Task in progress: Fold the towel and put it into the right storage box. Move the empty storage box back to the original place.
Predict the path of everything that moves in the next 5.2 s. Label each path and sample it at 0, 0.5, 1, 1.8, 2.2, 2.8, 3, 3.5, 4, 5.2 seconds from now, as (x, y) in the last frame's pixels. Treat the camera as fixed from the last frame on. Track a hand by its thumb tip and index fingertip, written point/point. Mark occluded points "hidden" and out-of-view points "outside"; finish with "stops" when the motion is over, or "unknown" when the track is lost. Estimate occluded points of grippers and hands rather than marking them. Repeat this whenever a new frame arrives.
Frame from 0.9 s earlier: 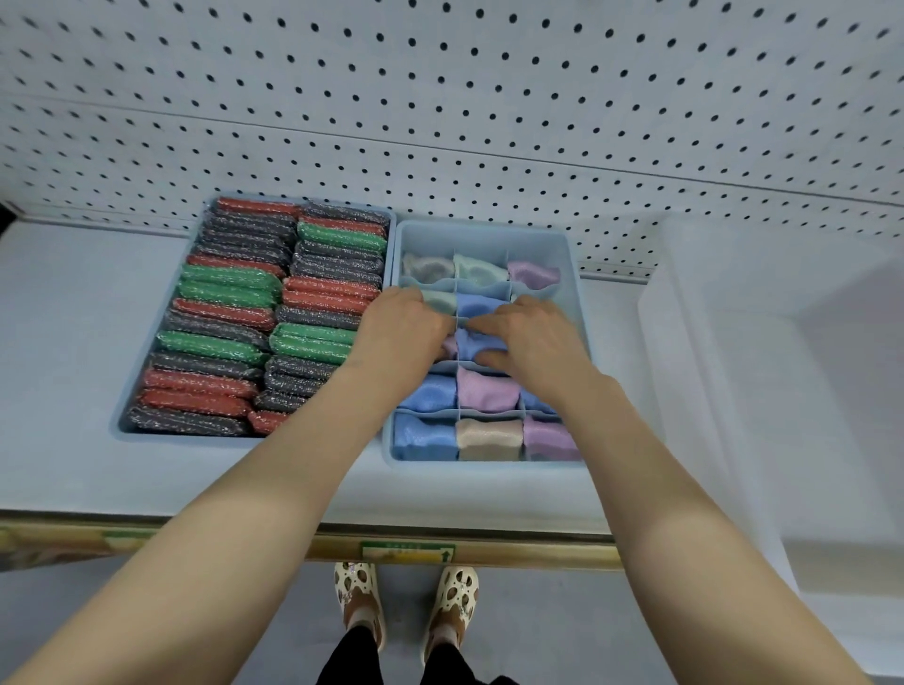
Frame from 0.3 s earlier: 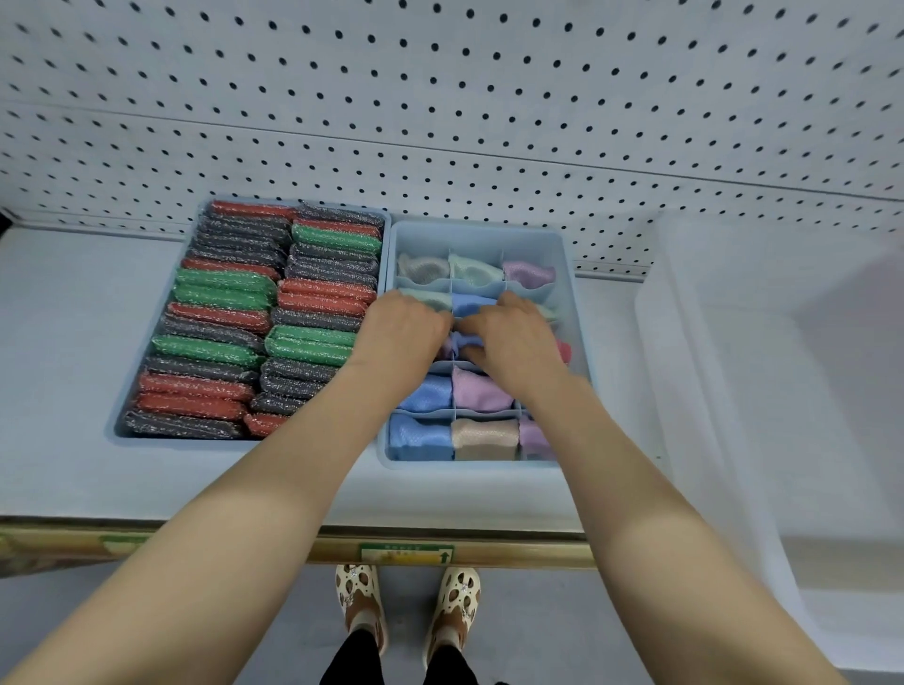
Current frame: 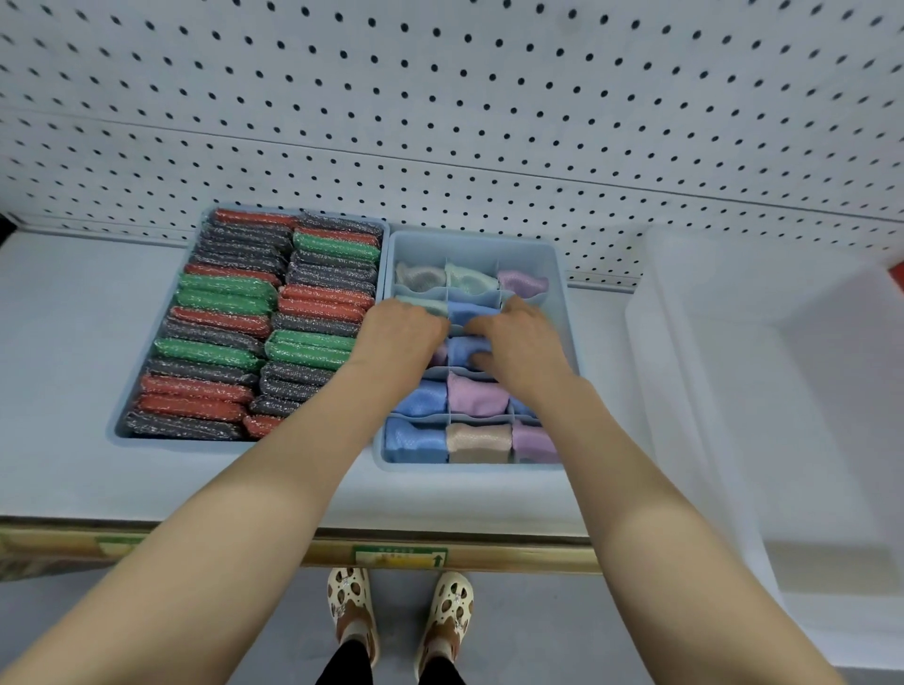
left hand: (422, 333)/(433, 331) (418, 382)/(431, 375) (410, 383)/(436, 372) (478, 430)/(484, 422) (482, 447)/(496, 436) (280, 291)/(271, 240) (281, 294)/(279, 247) (276, 259)/(274, 216) (260, 313)/(258, 258) (573, 327)/(576, 282)
right hand: (478, 351)/(464, 333) (468, 394)/(473, 399) (498, 378)/(486, 357) (539, 422)/(534, 410) (530, 440)/(526, 439) (308, 279)/(333, 244) (310, 276)/(335, 252) (302, 257)/(318, 227) (304, 311)/(327, 267) (824, 344)/(851, 300)

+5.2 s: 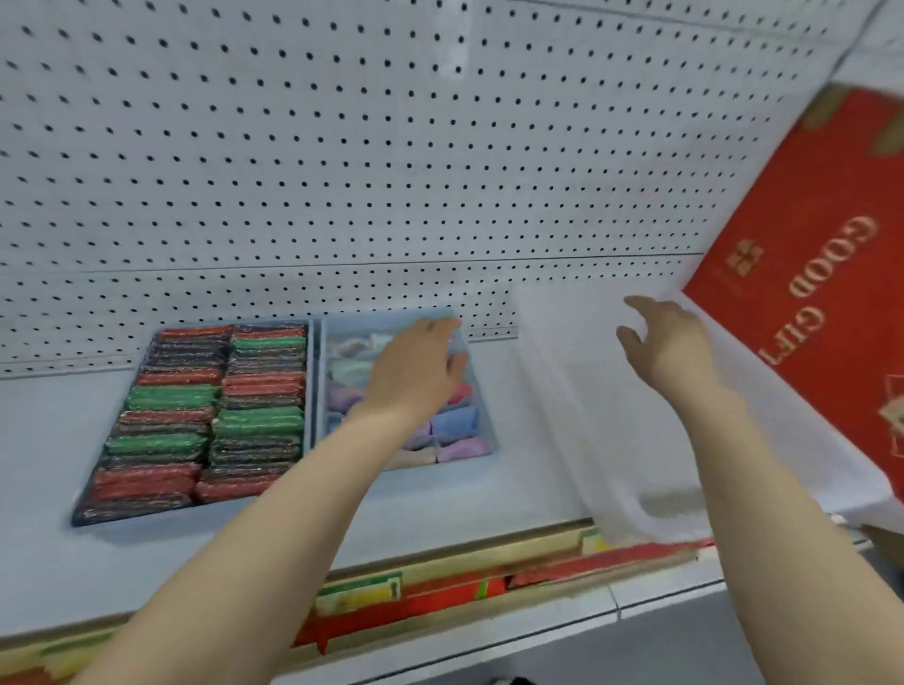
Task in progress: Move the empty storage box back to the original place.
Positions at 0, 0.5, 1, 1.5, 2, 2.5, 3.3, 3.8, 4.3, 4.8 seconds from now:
empty white plastic bin: (678, 410) (589, 403) (558, 448) (488, 644) outside outside outside outside hidden hidden
left hand: (460, 349)/(456, 321) (568, 388)/(542, 376) (618, 577)/(585, 516) outside outside unknown
right hand: (626, 329)/(634, 300) (736, 366)/(727, 326) (793, 435)/(781, 402) outside/(762, 635) outside outside outside unknown

